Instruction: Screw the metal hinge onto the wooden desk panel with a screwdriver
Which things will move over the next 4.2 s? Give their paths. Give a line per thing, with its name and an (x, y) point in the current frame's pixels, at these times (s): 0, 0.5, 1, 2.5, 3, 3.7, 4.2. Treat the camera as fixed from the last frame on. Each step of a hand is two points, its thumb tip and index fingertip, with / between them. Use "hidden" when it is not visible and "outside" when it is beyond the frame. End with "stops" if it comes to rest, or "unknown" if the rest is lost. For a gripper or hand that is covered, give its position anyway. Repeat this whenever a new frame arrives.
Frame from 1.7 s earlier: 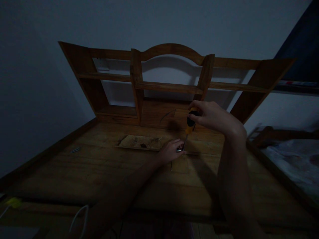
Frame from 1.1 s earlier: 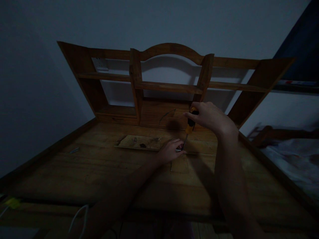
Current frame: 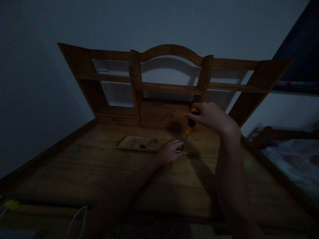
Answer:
right hand: (186, 115)/(192, 115) (189, 114)/(192, 113) (185, 115)/(191, 114) (185, 117)/(185, 110) (183, 115)/(184, 108) (189, 115)/(184, 109) (187, 114)/(185, 112)

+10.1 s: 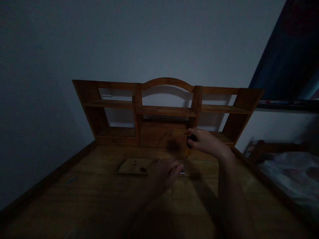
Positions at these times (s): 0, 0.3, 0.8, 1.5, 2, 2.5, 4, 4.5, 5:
left hand: (178, 161)/(178, 165) (179, 162)/(180, 164) (185, 175)/(184, 172) stops
right hand: (189, 140)/(185, 135) (184, 138)/(183, 134) (183, 138)/(183, 134) (186, 138)/(186, 136) (185, 139)/(188, 137) (184, 138)/(187, 138) (182, 134)/(185, 138) (183, 139)/(184, 136) (184, 138)/(184, 138)

